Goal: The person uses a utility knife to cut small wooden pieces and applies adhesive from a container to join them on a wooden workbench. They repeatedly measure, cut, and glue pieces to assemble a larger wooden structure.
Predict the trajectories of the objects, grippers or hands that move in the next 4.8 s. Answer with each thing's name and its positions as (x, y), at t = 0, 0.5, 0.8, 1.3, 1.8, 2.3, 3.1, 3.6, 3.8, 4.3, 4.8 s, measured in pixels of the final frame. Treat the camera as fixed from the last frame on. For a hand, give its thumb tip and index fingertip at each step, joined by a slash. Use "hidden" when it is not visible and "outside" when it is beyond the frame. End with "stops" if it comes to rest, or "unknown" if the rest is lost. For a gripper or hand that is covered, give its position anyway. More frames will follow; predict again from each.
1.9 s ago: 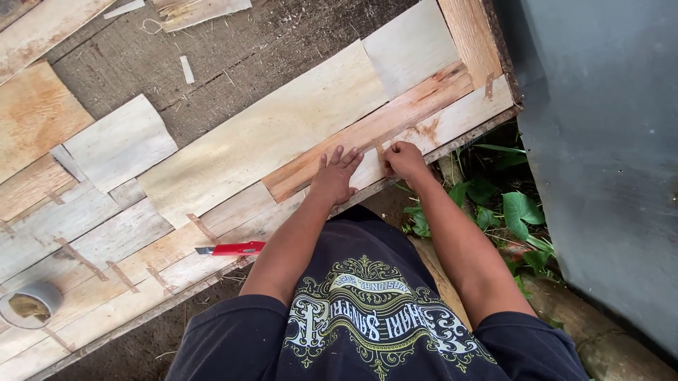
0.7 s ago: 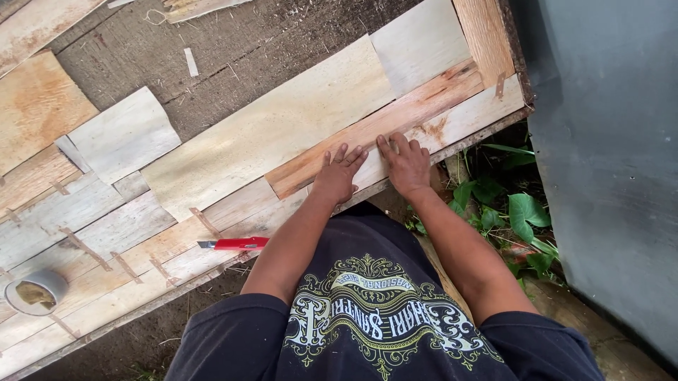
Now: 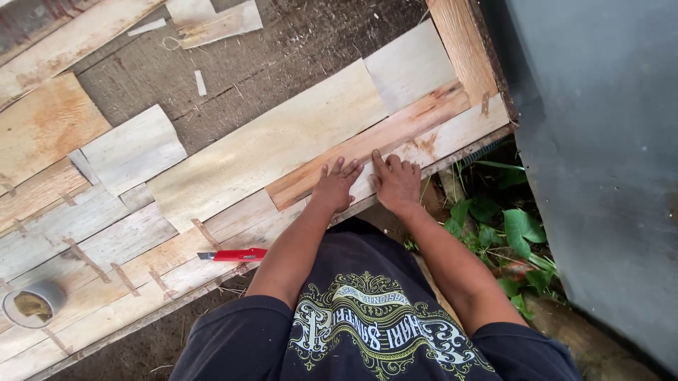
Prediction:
red utility knife: (235, 255) (235, 255) (235, 255) (235, 255) (232, 259) (221, 256) (80, 322) outside outside outside outside
left hand: (353, 198)/(360, 167) (352, 198)/(359, 167) (352, 200)/(358, 167) (345, 212)/(341, 183) (259, 270)/(241, 250) (192, 313)/(185, 297) outside outside outside outside outside
right hand: (373, 178)/(375, 154) (375, 190)/(380, 169) (372, 186)/(382, 175) (373, 198)/(380, 186) (269, 250)/(263, 230) (221, 273)/(210, 258) (43, 361)/(55, 344) outside outside outside outside

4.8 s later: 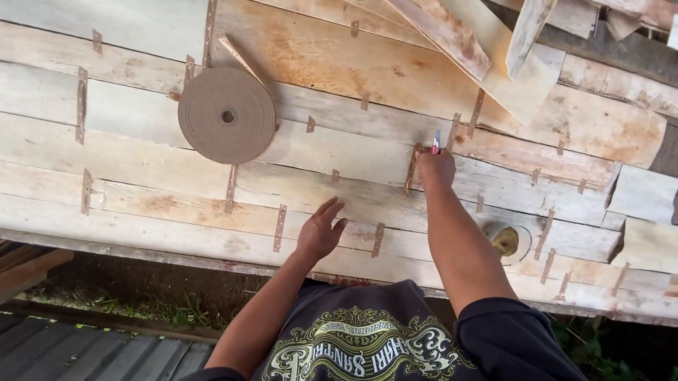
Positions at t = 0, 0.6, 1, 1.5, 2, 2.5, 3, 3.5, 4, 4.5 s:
red utility knife: (435, 150) (440, 156) (434, 149) (410, 149) (292, 117) (277, 123) (297, 161) (372, 225) (347, 213) (355, 217)
long strip of brown paper tape: hidden hidden hidden hidden hidden (293, 70) (313, 110) (375, 186) (410, 209) (416, 227)
left hand: (344, 224)/(342, 207) (341, 226)/(341, 208) (341, 216)/(342, 201) (303, 193)/(296, 176) (256, 152)/(242, 116) (263, 157)/(259, 123) (266, 173)/(265, 151) (289, 200)/(290, 198) (315, 211)/(318, 209) (295, 198)/(298, 190)
right hand: (422, 157)/(427, 155) (419, 152)/(432, 158) (420, 149)/(433, 155) (403, 145)/(410, 151) (269, 112)/(282, 117) (271, 119)/(276, 119) (294, 163)/(296, 160) (370, 225)/(373, 213) (337, 210)/(346, 198) (353, 221)/(355, 216)

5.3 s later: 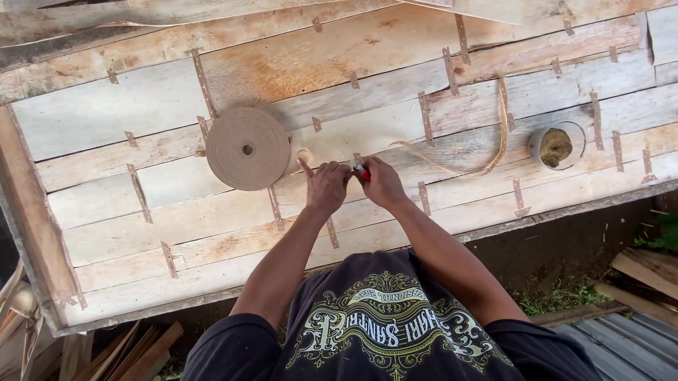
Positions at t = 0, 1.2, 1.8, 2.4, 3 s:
red utility knife: (363, 175) (388, 182) (432, 199) (439, 220) (449, 220)
long strip of brown paper tape: (471, 173) (457, 179) (476, 180) (482, 194) (488, 201)
left hand: (350, 175)/(349, 176) (362, 178)/(365, 178) (409, 211)/(413, 181) (418, 219)/(421, 219) (396, 218)/(400, 213)
right hand: (354, 174)/(359, 167) (375, 179)/(375, 177) (414, 191)/(414, 189) (429, 207)/(435, 200) (446, 210)/(468, 213)

